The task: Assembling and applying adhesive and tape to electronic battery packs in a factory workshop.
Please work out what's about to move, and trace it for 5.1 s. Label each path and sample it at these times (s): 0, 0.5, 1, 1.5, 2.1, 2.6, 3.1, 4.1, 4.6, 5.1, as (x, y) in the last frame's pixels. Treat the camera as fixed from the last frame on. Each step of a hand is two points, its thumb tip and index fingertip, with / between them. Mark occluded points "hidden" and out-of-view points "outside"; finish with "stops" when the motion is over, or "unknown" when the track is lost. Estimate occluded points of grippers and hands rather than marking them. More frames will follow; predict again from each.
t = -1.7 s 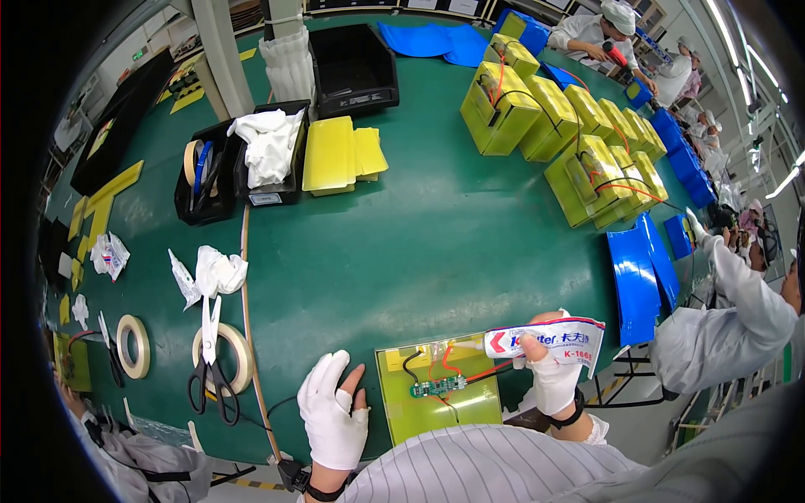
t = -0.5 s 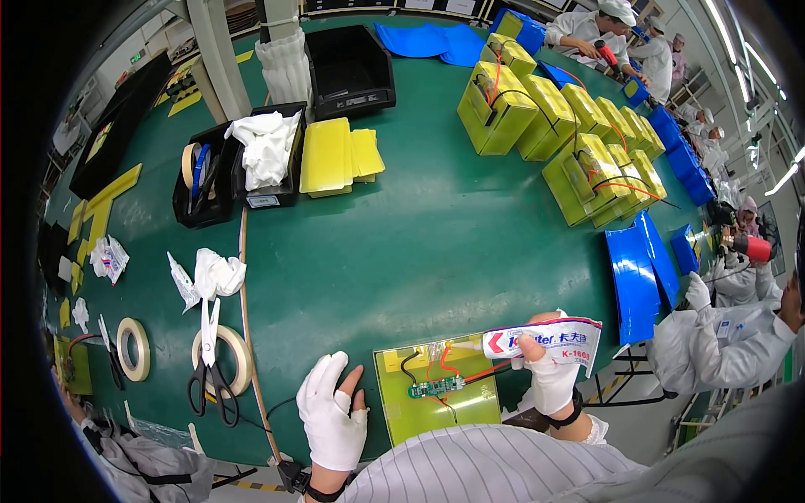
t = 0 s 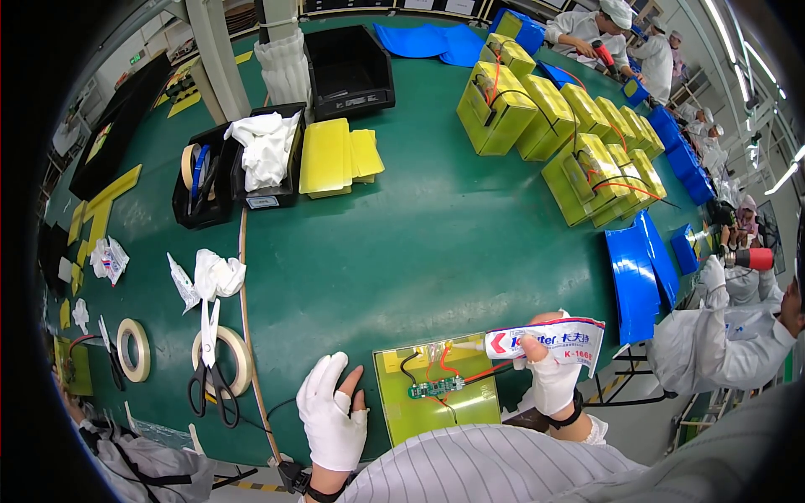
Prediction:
white Kafuter glue tube: (540, 340) (546, 336) (559, 348) (560, 366) (365, 434) (146, 373) (155, 325) (164, 357) stops
strip of clear tape: hidden hidden hidden hidden hidden hidden hidden (555, 392) (603, 367) (448, 381)
right hand: (519, 339)/(532, 324) (527, 333)/(538, 318) (546, 340)/(553, 329) (551, 366)/(553, 356) (380, 471)/(364, 449) (437, 455)/(418, 443) (509, 423)/(511, 413) (569, 384)/(569, 392) (610, 386)/(609, 398) (497, 387)/(504, 385)

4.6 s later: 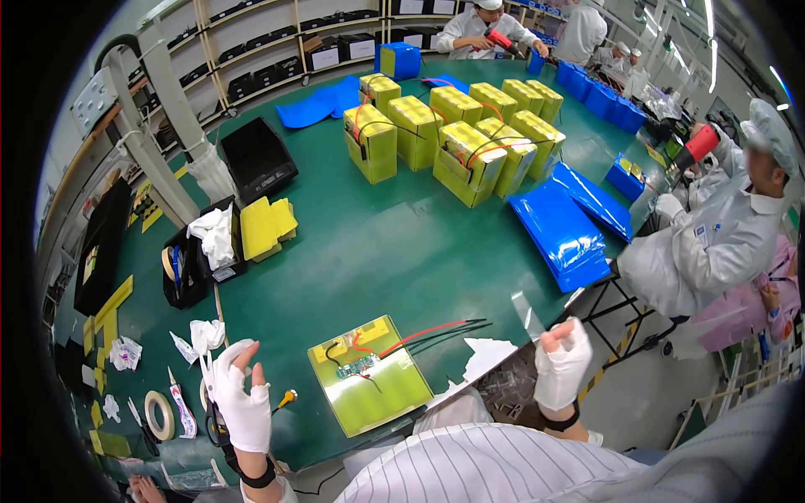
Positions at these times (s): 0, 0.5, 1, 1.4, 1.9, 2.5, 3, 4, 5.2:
strip of clear tape: (527, 316) (357, 359) (343, 340) (348, 342) (343, 339) (348, 341) (356, 345) stops
left hand: (255, 371)/(253, 347) (314, 368)/(303, 353) (320, 351)/(310, 353) (330, 357)/(321, 357) (320, 352)/(310, 354) (324, 344)/(317, 344) (338, 353)/(324, 354) (334, 358)/(321, 357) (336, 359)/(322, 360)
right hand: (543, 331)/(550, 344) (402, 356)/(403, 352) (368, 337)/(379, 328) (377, 331)/(386, 327) (366, 326)/(377, 323) (367, 328)/(373, 323) (373, 332)/(390, 326) stops

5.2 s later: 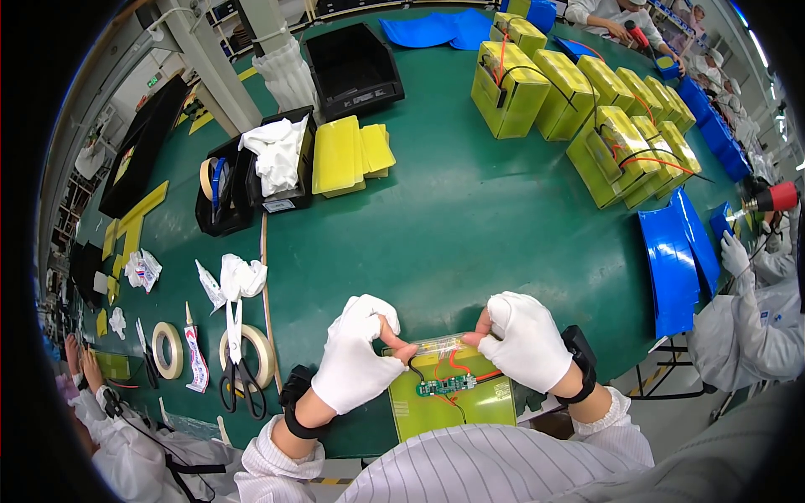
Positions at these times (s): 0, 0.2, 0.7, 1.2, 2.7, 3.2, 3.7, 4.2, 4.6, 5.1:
left hand: (408, 352)/(392, 352) (408, 353)/(392, 353) (406, 353)/(389, 351) (405, 357)/(393, 342) (403, 346)/(394, 347) (406, 351)/(421, 340) (404, 346)/(405, 341) (400, 340)/(397, 337) (406, 346)/(401, 343) (420, 350)/(412, 336)
right hand: (466, 337)/(491, 331) (466, 340)/(492, 332) (465, 342)/(493, 334) (471, 341)/(498, 322) (475, 331)/(486, 326) (484, 333)/(467, 333) (480, 332)/(476, 331) (479, 334)/(479, 329) (480, 337)/(479, 330) (480, 337)/(467, 333)

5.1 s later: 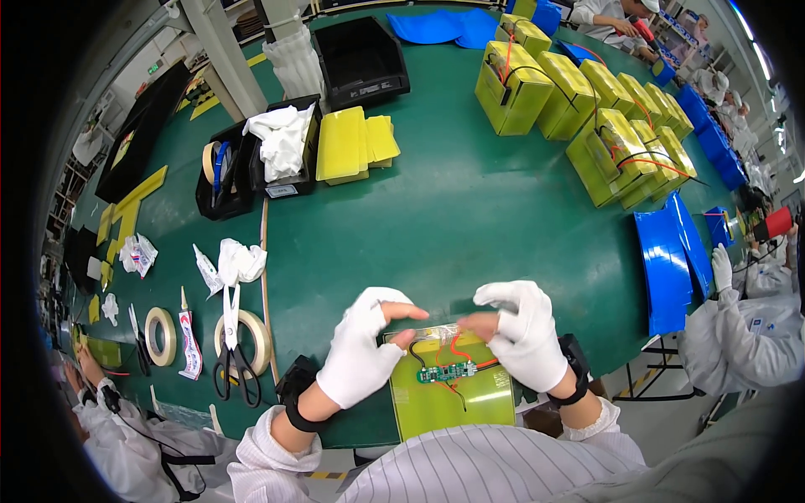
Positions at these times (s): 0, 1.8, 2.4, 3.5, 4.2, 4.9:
strip of clear tape: (438, 331) (460, 327) (462, 325) (462, 326) (461, 325) (451, 327)
left hand: (420, 339)/(412, 324) (428, 355)/(437, 340) (429, 360)/(442, 337) (438, 381)/(450, 338) (435, 378)/(450, 338) (409, 331)/(400, 319)
right hand: (480, 327)/(468, 322) (514, 336)/(492, 325) (513, 334)/(495, 326) (507, 333)/(486, 328) (489, 346)/(477, 336) (523, 333)/(504, 317)

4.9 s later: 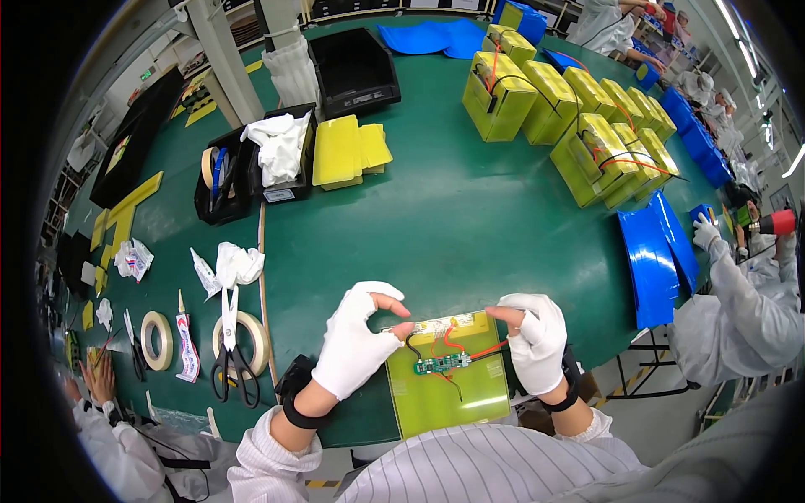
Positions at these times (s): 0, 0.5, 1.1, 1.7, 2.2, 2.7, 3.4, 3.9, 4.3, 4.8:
strip of clear tape: (444, 322) (443, 323) (421, 324) (415, 322) (414, 320) (410, 322) (412, 324) (423, 325) (430, 325) (446, 320)
left hand: (404, 327)/(395, 316) (409, 332)/(407, 319) (408, 329)/(408, 317) (411, 328)/(410, 316) (414, 325)/(411, 315) (415, 330)/(410, 317) (415, 330)/(418, 315) (415, 332)/(414, 318) (415, 322)/(414, 315) (422, 323)/(409, 325)
right hand: (514, 326)/(495, 310) (508, 326)/(494, 311) (415, 350)/(433, 340) (414, 345)/(428, 341) (417, 344)/(430, 338) (421, 346)/(431, 339) (421, 345)/(435, 345) (444, 329)/(447, 324) (463, 327)/(454, 320) (498, 308)/(493, 303)

